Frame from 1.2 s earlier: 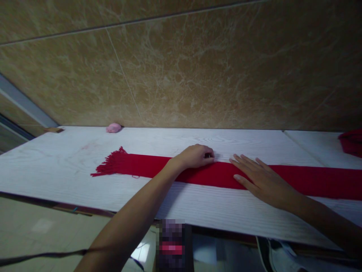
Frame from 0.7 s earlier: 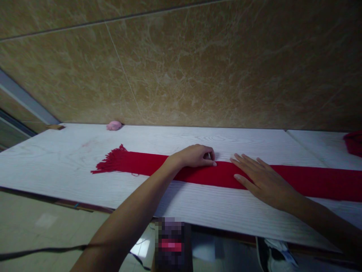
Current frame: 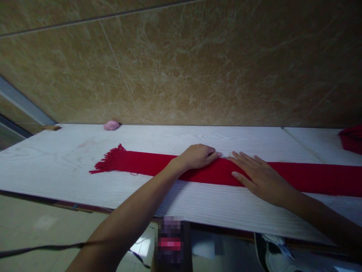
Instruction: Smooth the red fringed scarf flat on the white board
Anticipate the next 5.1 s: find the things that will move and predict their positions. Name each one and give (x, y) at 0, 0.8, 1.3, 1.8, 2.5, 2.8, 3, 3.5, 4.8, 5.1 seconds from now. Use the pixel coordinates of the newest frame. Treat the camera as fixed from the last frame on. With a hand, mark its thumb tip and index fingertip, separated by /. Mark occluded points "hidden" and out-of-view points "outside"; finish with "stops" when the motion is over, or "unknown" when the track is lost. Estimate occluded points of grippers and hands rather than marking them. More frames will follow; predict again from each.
left hand: (221, 155)/(211, 161) (222, 157)/(226, 148) (237, 178)/(231, 155) (234, 171)/(230, 153) (231, 165)/(229, 150) (230, 167)/(226, 153) (229, 165)/(227, 152) (225, 150)/(216, 158) (216, 151)/(220, 147) (215, 151)/(221, 148)

